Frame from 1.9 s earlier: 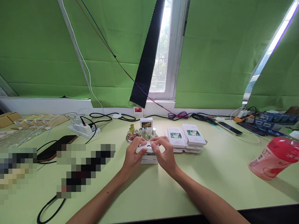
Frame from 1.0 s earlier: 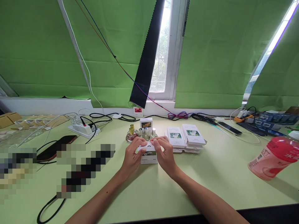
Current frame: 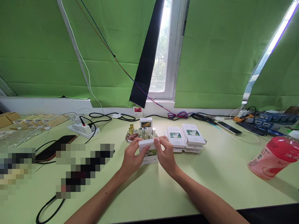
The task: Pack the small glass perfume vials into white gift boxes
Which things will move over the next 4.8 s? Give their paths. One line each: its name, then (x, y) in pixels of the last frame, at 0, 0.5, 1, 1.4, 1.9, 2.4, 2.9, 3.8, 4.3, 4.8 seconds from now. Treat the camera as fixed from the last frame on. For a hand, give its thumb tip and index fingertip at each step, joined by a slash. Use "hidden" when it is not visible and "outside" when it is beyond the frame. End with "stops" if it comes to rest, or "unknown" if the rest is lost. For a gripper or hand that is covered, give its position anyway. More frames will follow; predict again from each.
left hand: (148, 146)/(148, 147) (149, 147)/(149, 147) (144, 148)/(150, 150) (143, 151)/(151, 150) (144, 153)/(152, 151) (144, 151)/(152, 150) (142, 150)/(152, 151) (144, 150)/(151, 150) (145, 153)/(150, 145) (149, 153)/(152, 139)
right hand: (156, 138)/(154, 149) (155, 138)/(155, 148) (154, 138)/(153, 147) (155, 138)/(153, 147) (154, 138)/(154, 148) (154, 138)/(155, 148) (154, 138)/(155, 148) (155, 138)/(153, 146) (153, 139)/(151, 145) (153, 139)/(150, 142)

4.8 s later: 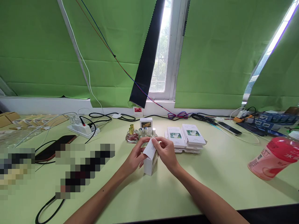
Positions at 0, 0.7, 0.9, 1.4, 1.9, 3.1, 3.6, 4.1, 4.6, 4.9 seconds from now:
left hand: (149, 153)/(152, 139) (152, 151)/(152, 138) (153, 150)/(152, 139) stops
right hand: (153, 139)/(150, 143) (154, 139)/(152, 143) (154, 139)/(152, 142) (155, 139)/(153, 142) (153, 141)/(154, 140) (151, 145)/(150, 138) stops

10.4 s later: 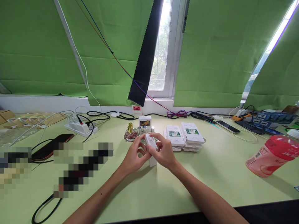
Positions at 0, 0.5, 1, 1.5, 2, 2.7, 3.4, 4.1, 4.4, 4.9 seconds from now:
white gift box with green picture: (151, 149) (151, 149) (152, 149) (152, 150) (152, 150) (151, 150) (151, 150) (151, 148) (150, 147) (148, 145)
left hand: (152, 148)/(149, 135) (153, 149)/(148, 135) (153, 152)/(148, 135) (149, 143)/(148, 136) (148, 141)/(148, 136) (147, 141)/(148, 135) (146, 139)/(148, 136) (146, 139)/(147, 137) (144, 139)/(144, 137) (141, 138)/(140, 142)

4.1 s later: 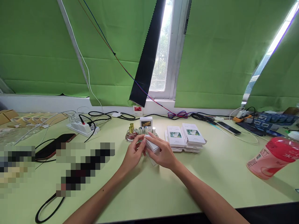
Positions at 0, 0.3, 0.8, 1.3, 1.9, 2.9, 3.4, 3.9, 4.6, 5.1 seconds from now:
left hand: (148, 140)/(148, 137) (145, 139)/(146, 138) (142, 138)/(142, 143) (142, 136)/(140, 141) (143, 135)/(140, 141) (143, 136)/(140, 141) (143, 136)/(140, 141) (143, 137)/(139, 145) stops
right hand: (149, 150)/(144, 137) (149, 148)/(146, 135) (149, 145)/(147, 136) stops

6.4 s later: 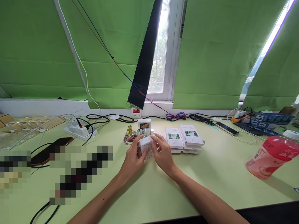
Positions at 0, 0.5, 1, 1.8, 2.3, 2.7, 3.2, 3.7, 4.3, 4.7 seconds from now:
white gift box with green picture: (146, 147) (147, 147) (149, 148) (153, 147) (155, 146) (156, 144) (157, 143) (158, 141) (159, 140) (159, 138)
left hand: (148, 150)/(144, 137) (151, 151)/(146, 137) (152, 156)/(149, 141) (155, 163)/(155, 146) (156, 165)/(155, 142) (155, 164)/(154, 143) (154, 162)/(156, 151) (153, 162)/(156, 151) (153, 163)/(156, 153) (154, 164)/(157, 155)
right hand: (152, 142)/(149, 137) (152, 142)/(149, 137) (153, 143)/(151, 137) (151, 144)/(150, 138) (155, 142)/(152, 136) (155, 142)/(150, 136) (155, 146)/(150, 136) (160, 148)/(150, 136) (159, 146)/(151, 136) (158, 144)/(151, 136)

